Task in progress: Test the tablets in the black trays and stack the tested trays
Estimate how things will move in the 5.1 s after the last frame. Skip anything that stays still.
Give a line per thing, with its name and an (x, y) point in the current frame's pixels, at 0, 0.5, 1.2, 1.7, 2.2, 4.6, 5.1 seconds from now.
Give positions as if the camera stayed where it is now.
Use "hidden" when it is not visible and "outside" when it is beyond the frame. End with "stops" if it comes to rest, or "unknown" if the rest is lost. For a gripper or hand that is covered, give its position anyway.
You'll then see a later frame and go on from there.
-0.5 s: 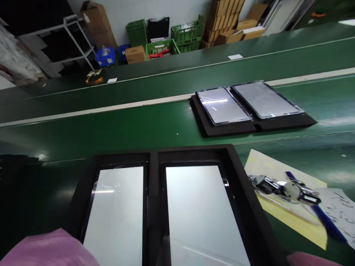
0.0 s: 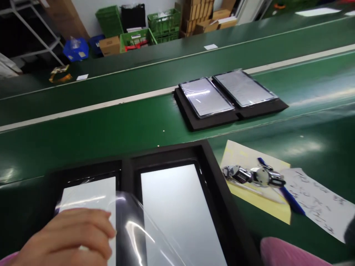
clear protective screen film: hidden (179, 240) (168, 140) (168, 140) (169, 137) (182, 214) (182, 214)
clear protective screen film: (89, 218) (89, 218) (89, 218) (89, 218) (89, 218) hidden (67, 256)

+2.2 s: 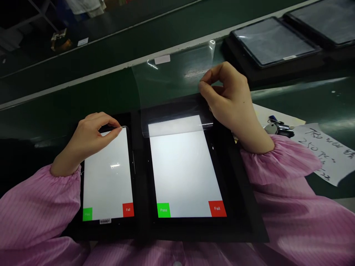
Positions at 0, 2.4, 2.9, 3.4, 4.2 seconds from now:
clear protective screen film: (175, 90) (185, 159) stops
clear protective screen film: (108, 175) hidden (96, 185) (100, 157) (106, 107)

